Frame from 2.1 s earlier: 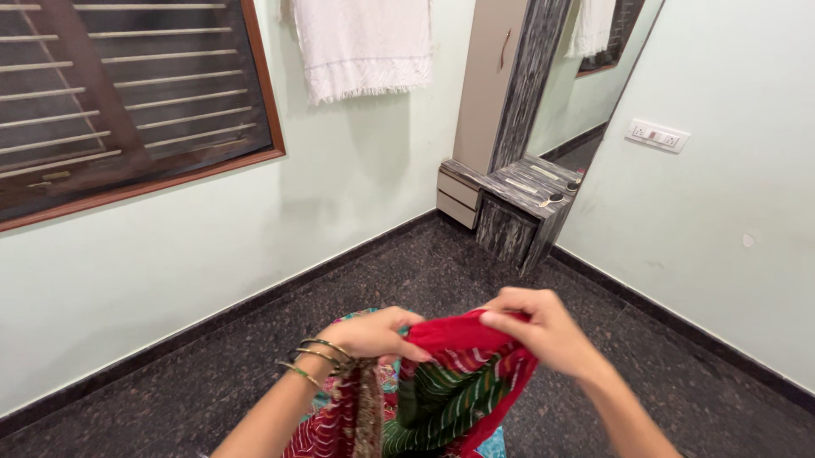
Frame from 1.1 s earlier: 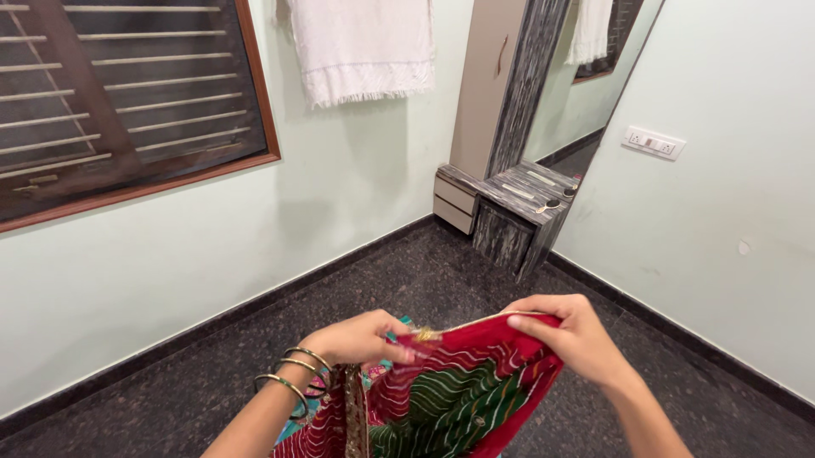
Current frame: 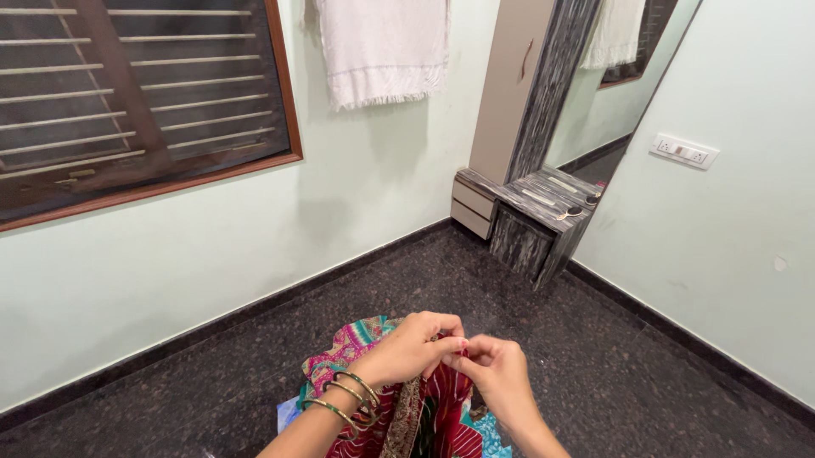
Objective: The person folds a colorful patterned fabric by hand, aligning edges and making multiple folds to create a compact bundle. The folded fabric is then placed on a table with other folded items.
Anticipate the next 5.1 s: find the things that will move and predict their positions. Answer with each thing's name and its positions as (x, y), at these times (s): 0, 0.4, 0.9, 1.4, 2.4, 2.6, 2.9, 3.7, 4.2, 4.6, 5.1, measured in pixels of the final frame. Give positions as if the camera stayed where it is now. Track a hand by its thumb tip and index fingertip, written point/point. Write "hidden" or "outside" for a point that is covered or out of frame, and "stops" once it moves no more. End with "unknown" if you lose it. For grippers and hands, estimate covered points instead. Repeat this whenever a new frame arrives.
red and green striped saree with gold border: (427, 410) (430, 405) (440, 417) (415, 423) (391, 388) (351, 368) (418, 359) outside (423, 442) (393, 402) (383, 396)
left hand: (461, 339)/(453, 353) (425, 339)/(421, 326) (494, 386)/(497, 383) (451, 351)/(449, 339) (420, 265)/(427, 270) (320, 204)/(326, 207) (212, 245)/(218, 248) (443, 394)/(457, 381) (465, 343)/(469, 332) (366, 256)/(367, 252) (222, 274)/(228, 274)
right hand: (450, 356)/(450, 356) (469, 340)/(454, 346) (487, 317)/(477, 320) (460, 345)/(457, 330) (404, 440)/(402, 412) (445, 452)/(435, 436) (614, 296)/(602, 282) (447, 446)/(457, 424) (448, 420)/(457, 403) (443, 440)/(446, 440) (516, 390)/(516, 387)

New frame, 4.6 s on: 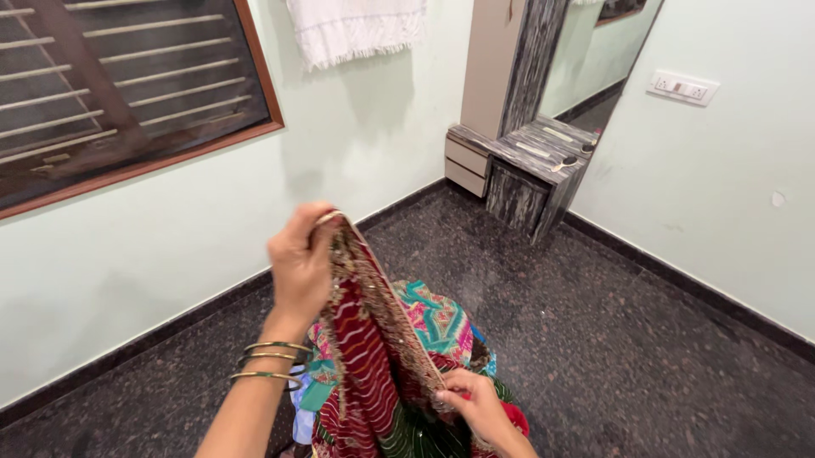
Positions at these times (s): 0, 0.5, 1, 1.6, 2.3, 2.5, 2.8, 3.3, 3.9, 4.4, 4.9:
red and green striped saree with gold border: (385, 363) (373, 358) (361, 380) (392, 411) (403, 378) (407, 375) (395, 375) (361, 377) (366, 383) (402, 400) (394, 367)
left hand: (339, 219)/(339, 215) (192, 250)/(199, 249) (186, 317)/(199, 312) (374, 357)/(382, 339) (430, 284)/(421, 286) (430, 282)/(417, 287) (410, 277)/(410, 287) (296, 280)/(297, 288) (308, 281)/(304, 283) (423, 332)/(425, 343) (418, 258)/(420, 268)
right hand: (441, 394)/(445, 393) (509, 342)/(509, 339) (506, 346)/(499, 345) (418, 361)/(411, 362) (462, 366)/(463, 359) (463, 359)/(461, 336) (425, 364)/(428, 345) (473, 358)/(475, 359) (451, 347)/(445, 349) (432, 329)/(431, 325) (436, 359)/(442, 341)

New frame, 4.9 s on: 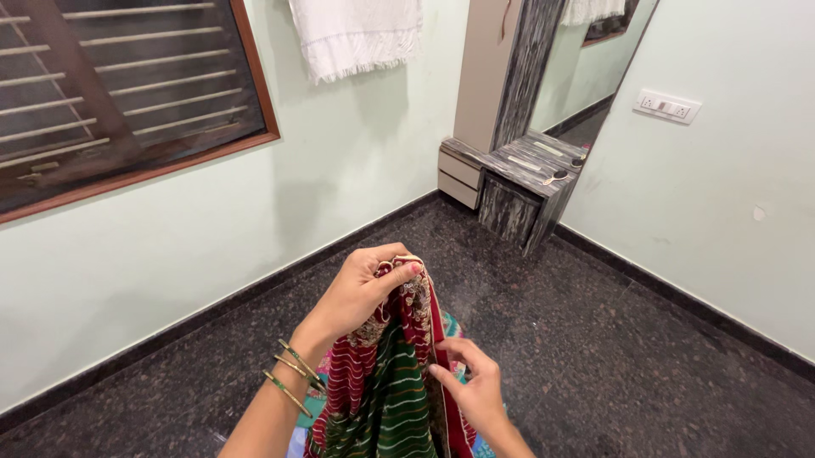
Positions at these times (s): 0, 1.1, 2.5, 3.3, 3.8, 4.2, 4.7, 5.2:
red and green striped saree with gold border: (392, 375) (372, 369) (401, 382) (374, 367) (363, 387) (375, 393) (400, 408) (381, 386)
left hand: (418, 267)/(420, 277) (291, 261)/(297, 274) (427, 284)/(419, 288) (300, 286)/(306, 289) (271, 288)/(277, 288) (304, 300)/(308, 291) (418, 340)/(425, 346) (398, 283)/(393, 304)
right hand: (433, 368)/(440, 350) (508, 342)/(506, 331) (443, 364)/(447, 344) (494, 299)/(488, 293) (473, 347)/(474, 345) (470, 346)/(460, 358) (429, 333)/(426, 333) (418, 356)/(421, 341)

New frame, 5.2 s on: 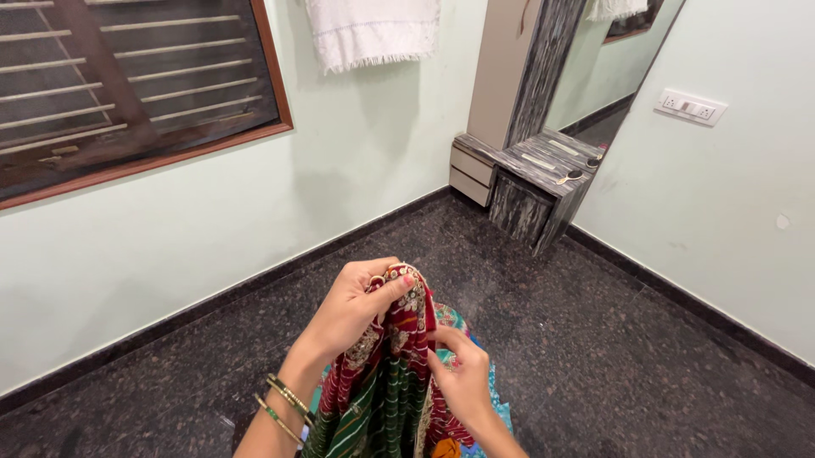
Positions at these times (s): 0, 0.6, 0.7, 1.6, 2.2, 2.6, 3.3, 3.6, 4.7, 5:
red and green striped saree with gold border: (388, 382) (375, 373) (379, 378) (407, 399) (381, 386) (373, 384) (398, 411) (419, 420) (400, 382) (404, 384)
left hand: (411, 279)/(405, 300) (292, 296)/(294, 313) (291, 292)/(296, 307) (437, 322)/(440, 335) (364, 295)/(358, 317) (272, 295)/(276, 314) (398, 342)/(401, 325) (432, 358)/(429, 376) (319, 273)/(317, 301) (304, 301)/(309, 320)
right hand: (426, 353)/(429, 338) (489, 332)/(498, 324) (488, 332)/(502, 319) (443, 365)/(450, 348) (441, 359)/(439, 355) (493, 354)/(498, 351) (428, 349)/(423, 358) (433, 356)/(428, 354) (498, 366)/(495, 357) (510, 350)/(520, 351)

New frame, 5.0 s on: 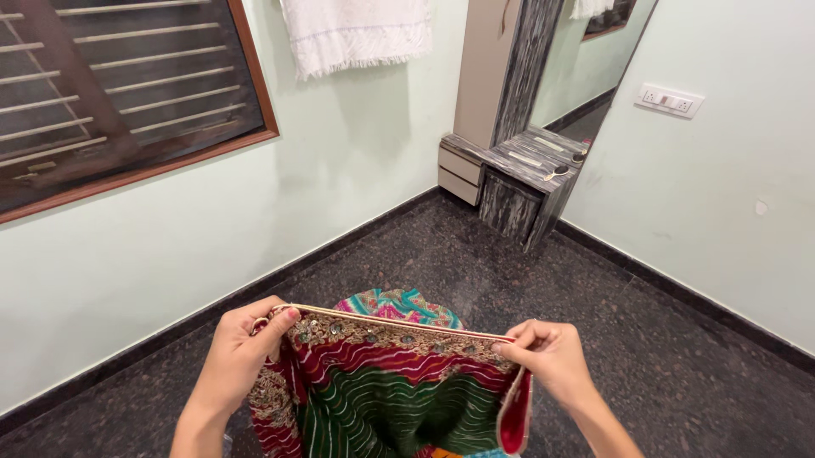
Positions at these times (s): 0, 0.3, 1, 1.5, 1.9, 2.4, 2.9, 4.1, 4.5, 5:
red and green striped saree with gold border: (395, 388) (393, 380) (407, 391) (425, 390) (414, 419) outside outside outside (314, 414) (399, 399)
left hand: (290, 310)/(296, 328) (303, 297)/(302, 284) (392, 335)/(394, 349) (397, 332)/(394, 345) (350, 321)/(366, 332) (387, 402)/(388, 396) (398, 457)/(399, 456) outside outside/(4, 388) (342, 301)/(354, 295)
right hand: (500, 348)/(510, 348) (471, 349)/(465, 345) (474, 349)/(467, 334) (511, 335)/(502, 330) (474, 375)/(469, 373) (423, 422)/(420, 416) (410, 453)/(412, 448) outside (515, 265)/(502, 251) (496, 412)/(494, 382)

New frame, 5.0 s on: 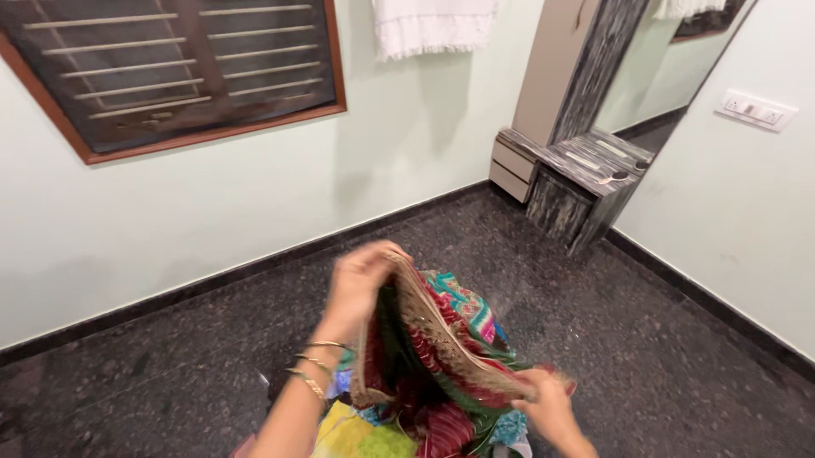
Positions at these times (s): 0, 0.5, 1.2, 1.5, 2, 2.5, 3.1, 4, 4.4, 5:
red and green striped saree with gold border: (427, 363) (449, 363) (448, 326) (444, 317) (441, 313) (447, 324) (449, 323) (438, 326) (434, 353) (424, 317)
left hand: (388, 260)/(400, 257) (458, 267)/(468, 268) (471, 238)/(484, 235) (452, 218)/(464, 214) (452, 216)/(462, 211) (442, 213)/(451, 205) (458, 210)/(462, 200) (381, 214)/(391, 213) (474, 309)/(466, 305) (432, 225)/(428, 227)
right hand: (517, 397)/(519, 369) (471, 346)/(470, 338) (463, 321)/(475, 306) (478, 313)/(485, 302) (448, 326)/(458, 319) (478, 315)/(482, 320) (449, 314)/(465, 306) (492, 304)/(483, 305) (477, 293)/(470, 292) (470, 341)/(473, 326)

